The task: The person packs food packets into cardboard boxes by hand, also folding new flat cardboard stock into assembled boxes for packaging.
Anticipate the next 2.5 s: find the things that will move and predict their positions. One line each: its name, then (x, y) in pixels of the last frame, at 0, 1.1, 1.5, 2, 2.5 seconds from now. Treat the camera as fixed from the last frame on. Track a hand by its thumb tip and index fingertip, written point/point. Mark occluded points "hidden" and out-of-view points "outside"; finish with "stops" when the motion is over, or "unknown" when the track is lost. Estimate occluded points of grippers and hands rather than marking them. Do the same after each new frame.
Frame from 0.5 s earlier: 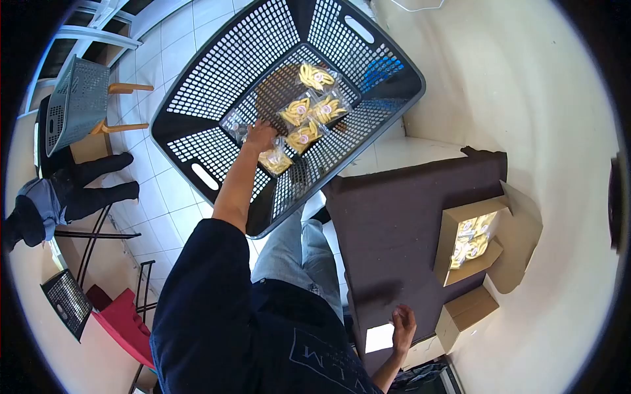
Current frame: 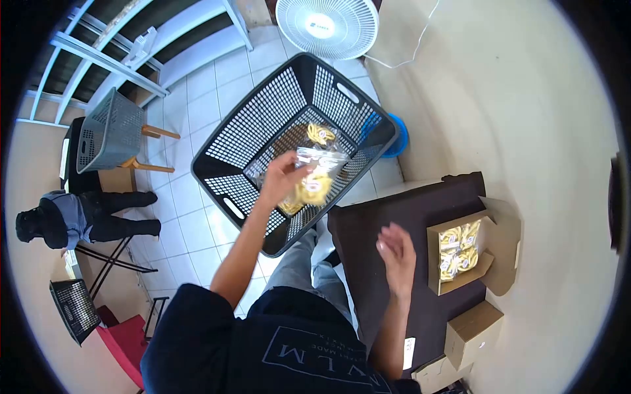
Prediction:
clear packet of yellow snacks: (317, 177) (386, 353) (377, 364) (368, 325) (391, 339)
left hand: (311, 169)/(310, 159) (396, 336)/(394, 333) (406, 343)/(399, 343) (356, 300)/(360, 304) (391, 308)/(385, 311)
right hand: (378, 246)/(391, 225) (404, 353)/(406, 344) (401, 358)/(402, 355) (422, 350)/(425, 348) (383, 347)/(392, 336)

